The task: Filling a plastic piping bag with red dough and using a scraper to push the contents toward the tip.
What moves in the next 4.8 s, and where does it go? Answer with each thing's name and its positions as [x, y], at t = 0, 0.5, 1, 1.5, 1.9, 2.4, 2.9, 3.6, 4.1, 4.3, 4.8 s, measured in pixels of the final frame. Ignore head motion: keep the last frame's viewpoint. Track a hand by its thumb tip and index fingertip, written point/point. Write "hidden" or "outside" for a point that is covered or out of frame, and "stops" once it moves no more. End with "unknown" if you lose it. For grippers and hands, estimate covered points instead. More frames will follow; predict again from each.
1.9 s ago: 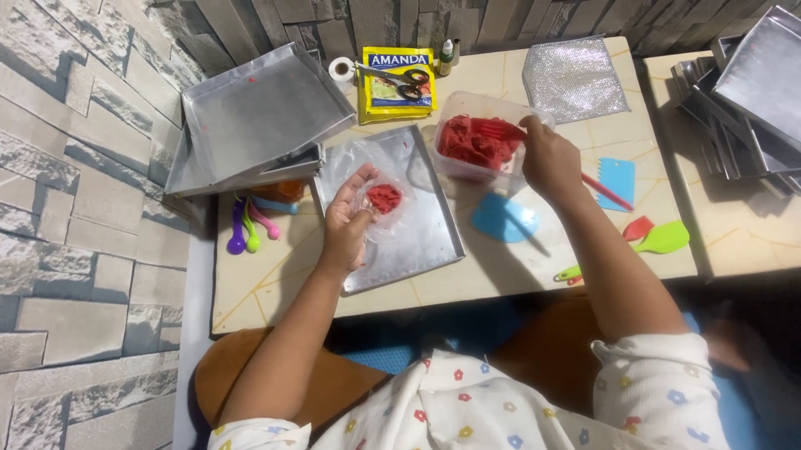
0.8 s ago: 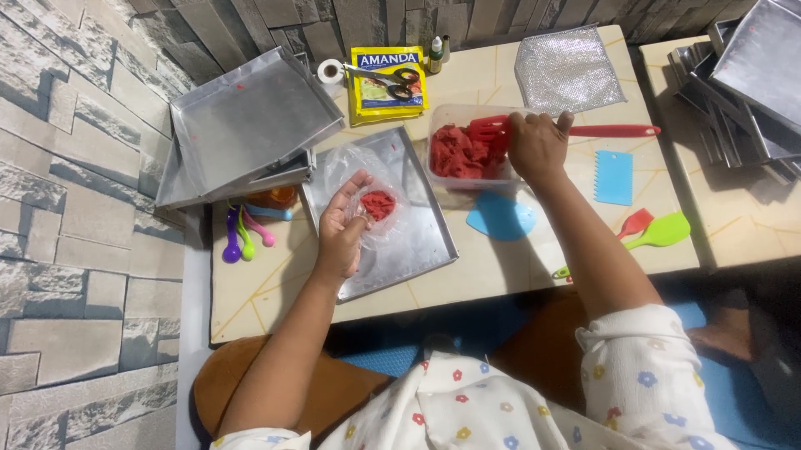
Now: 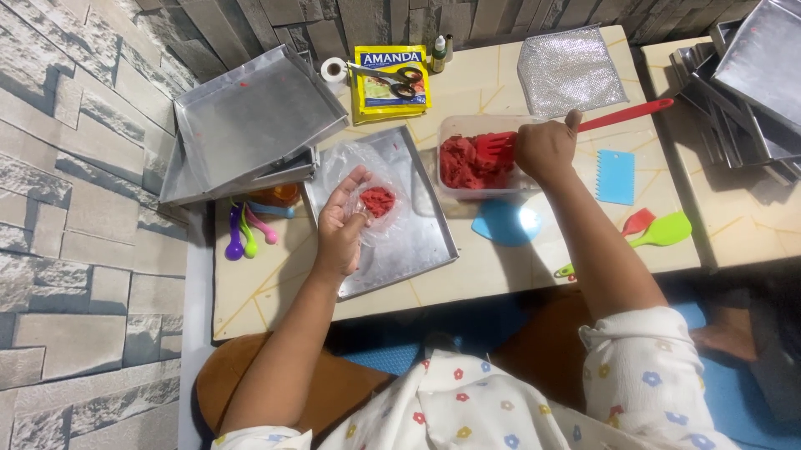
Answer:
clear piping bag with red dough: [377, 201] [374, 201] [377, 201] [378, 202] [379, 204] [379, 205] [388, 208] [393, 212] [393, 212] [395, 215] [393, 218]
red slotted spatula: [577, 127] [588, 115] [566, 147] [571, 161] [566, 163] [565, 163] [553, 170] [558, 164] [509, 175] [478, 206] [463, 203]
left hand: [369, 219]/[359, 170] [367, 219]/[356, 168] [367, 221]/[357, 169] [368, 221]/[358, 170] [371, 223]/[361, 170] [371, 225]/[362, 171] [377, 227]/[370, 175] [383, 230]/[376, 178] [384, 230]/[376, 177] [391, 229]/[380, 178] [385, 228]/[370, 177]
right hand: [531, 142]/[528, 149] [537, 124]/[534, 129] [479, 149]/[491, 145] [480, 203]/[494, 142] [493, 199]/[492, 154] [499, 202]/[490, 163] [488, 193]/[488, 147] [505, 169]/[500, 171] [473, 165]/[463, 172] [439, 200]/[427, 189] [427, 200]/[408, 195]

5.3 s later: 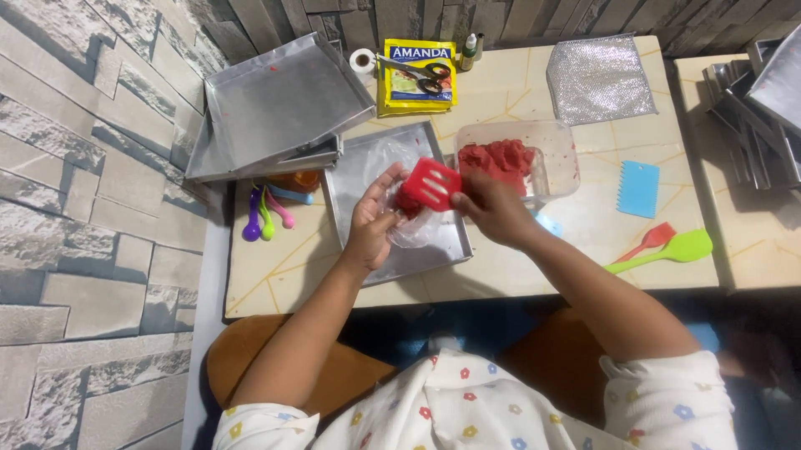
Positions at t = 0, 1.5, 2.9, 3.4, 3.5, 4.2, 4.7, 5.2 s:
clear piping bag with red dough: [405, 205] [395, 191] [395, 188] [387, 190] stops
red slotted spatula: [491, 210] [549, 181] [580, 116] [577, 124] stops
clear plastic tub of red dough: [514, 161] [514, 161] [567, 82] stops
square metal baking tray: [397, 202] [397, 202] [397, 202] [432, 199] [454, 193] [461, 189] stops
left hand: [403, 220]/[395, 165] [386, 210]/[375, 157] [384, 202]/[381, 155] [377, 203]/[372, 153] stops
right hand: [449, 197]/[452, 196] [510, 192]/[510, 177] [504, 89]/[522, 58] [487, 194]/[476, 171] [507, 193]/[498, 169] [453, 219]/[453, 222] [427, 252]/[434, 254] [452, 202]/[447, 200]

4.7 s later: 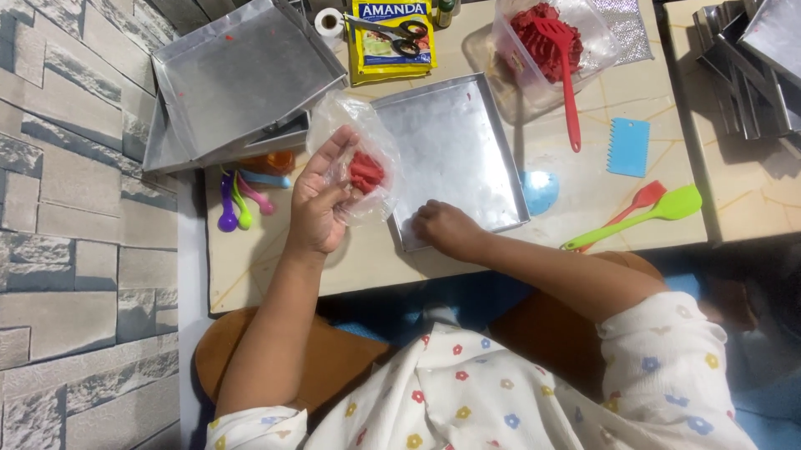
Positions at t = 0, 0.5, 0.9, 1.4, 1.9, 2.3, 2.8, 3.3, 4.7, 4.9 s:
clear piping bag with red dough: [365, 171] [367, 171] [365, 170] [369, 171] [376, 177] [380, 178] [386, 187] [389, 177] [443, 198] [434, 205]
left hand: [354, 186]/[342, 133] [355, 186]/[341, 132] [353, 186]/[342, 132] [357, 186]/[346, 131] [363, 193]/[359, 135] [370, 194]/[365, 138] [374, 205]/[372, 145] [374, 198]/[371, 137] [445, 233]/[431, 196] [450, 240]/[430, 194]
right hand: [415, 231]/[422, 232] [437, 176]/[432, 174] [476, 97]/[471, 92] [473, 87]/[470, 86] [598, 10]/[580, 15] [578, 46]/[559, 46] [415, 187]/[405, 162] [433, 205]/[410, 136] [462, 123]/[450, 149] [443, 142]/[436, 159]

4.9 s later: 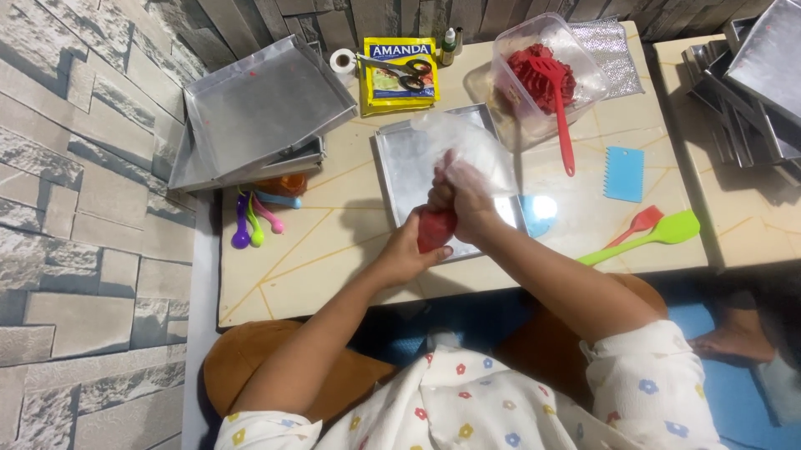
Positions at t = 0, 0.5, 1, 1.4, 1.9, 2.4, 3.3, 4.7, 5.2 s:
clear piping bag with red dough: [438, 222] [430, 234] [423, 221] [393, 202] [406, 223] [410, 235] [404, 229] [397, 239] [409, 230]
left hand: [453, 255]/[434, 213] [454, 263]/[437, 231] [436, 240]/[424, 208] [412, 226]/[400, 202] [405, 247]/[411, 212] [387, 225]/[407, 215] [416, 258]/[415, 223] [414, 270]/[422, 239] [413, 250]/[414, 208]
right hand: [447, 165]/[440, 180] [422, 199]/[413, 206] [437, 164]/[424, 175] [426, 229]/[402, 226] [423, 221]/[427, 224] [411, 226]/[412, 243] [423, 228]/[419, 227] [420, 236]/[417, 230] [427, 225]/[421, 230]

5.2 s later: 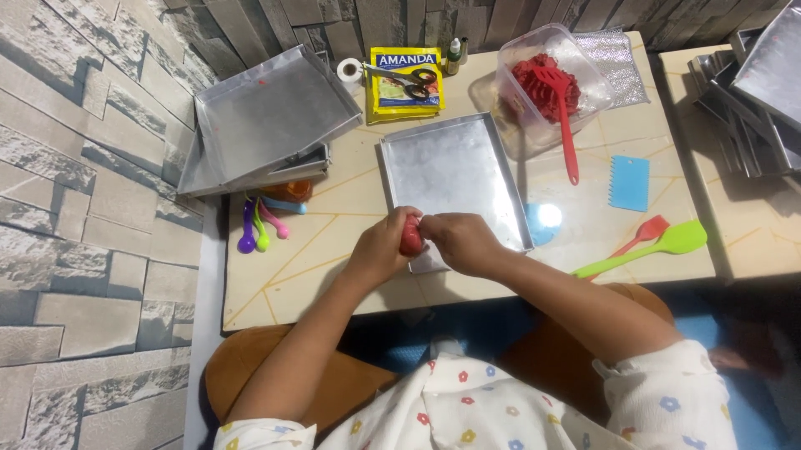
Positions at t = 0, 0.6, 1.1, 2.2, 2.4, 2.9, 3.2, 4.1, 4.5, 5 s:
clear piping bag with red dough: [412, 236] [424, 267] [424, 239] [423, 284] [431, 270] [420, 243] [417, 244] [408, 233] [416, 243] [440, 246]
left hand: [416, 256]/[417, 215] [405, 249]/[440, 278] [427, 263]/[429, 229] [412, 272]/[446, 285] [447, 305]/[452, 268] [405, 225]/[419, 223] [404, 232]/[417, 225] [419, 217]/[408, 207] [399, 212]/[421, 222] [424, 229]/[442, 215]
right hand: [429, 232]/[424, 237] [442, 246]/[442, 262] [453, 235]/[442, 240] [442, 267]/[427, 275] [446, 258]/[434, 261] [428, 239]/[431, 257] [427, 244]/[417, 251] [420, 254]/[415, 264] [420, 263]/[407, 250] [412, 268]/[416, 250]

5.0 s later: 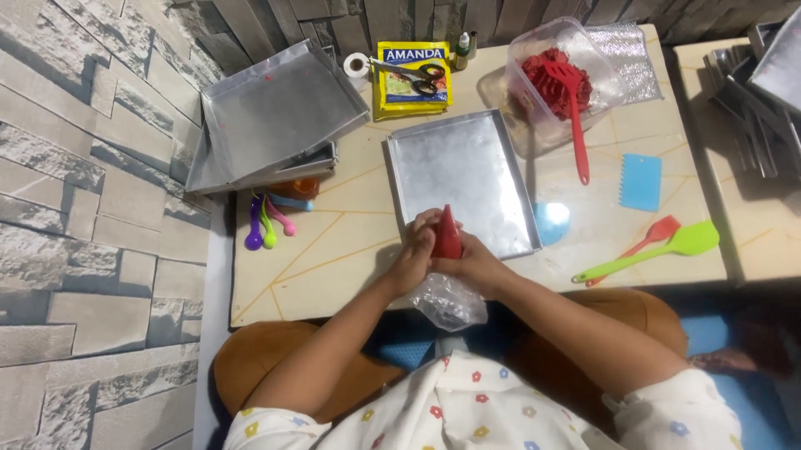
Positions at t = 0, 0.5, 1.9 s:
clear piping bag with red dough: [447, 244] [482, 269] [469, 195]
square metal baking tray: [462, 189] [463, 218] [475, 187]
left hand: [431, 228]/[449, 213] [412, 263]/[413, 236] [424, 225]/[429, 216]
right hand: [419, 266]/[423, 248] [468, 280]/[465, 284] [455, 203]/[456, 195]

